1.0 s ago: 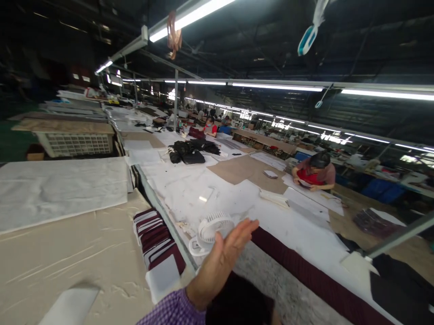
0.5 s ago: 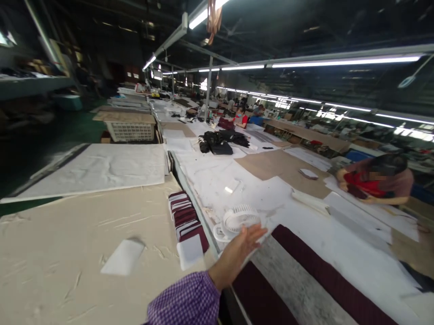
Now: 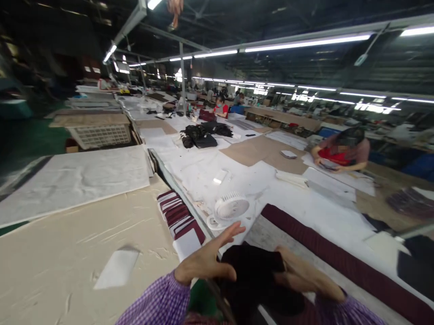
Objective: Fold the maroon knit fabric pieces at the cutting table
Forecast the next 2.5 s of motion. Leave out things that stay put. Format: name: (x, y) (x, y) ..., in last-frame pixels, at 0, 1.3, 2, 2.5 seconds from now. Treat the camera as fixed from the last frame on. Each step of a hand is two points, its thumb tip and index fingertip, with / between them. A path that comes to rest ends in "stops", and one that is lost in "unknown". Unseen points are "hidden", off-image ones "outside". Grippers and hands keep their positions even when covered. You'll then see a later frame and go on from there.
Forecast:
maroon knit fabric bundle: (252, 274) (205, 254) (197, 256) (187, 255)
left hand: (237, 270)/(239, 221) (195, 252)/(199, 245) (188, 256)/(193, 248) (166, 245)/(183, 248)
right hand: (272, 279)/(287, 281) (229, 244)/(227, 230) (218, 248)/(220, 235) (196, 250)/(196, 249)

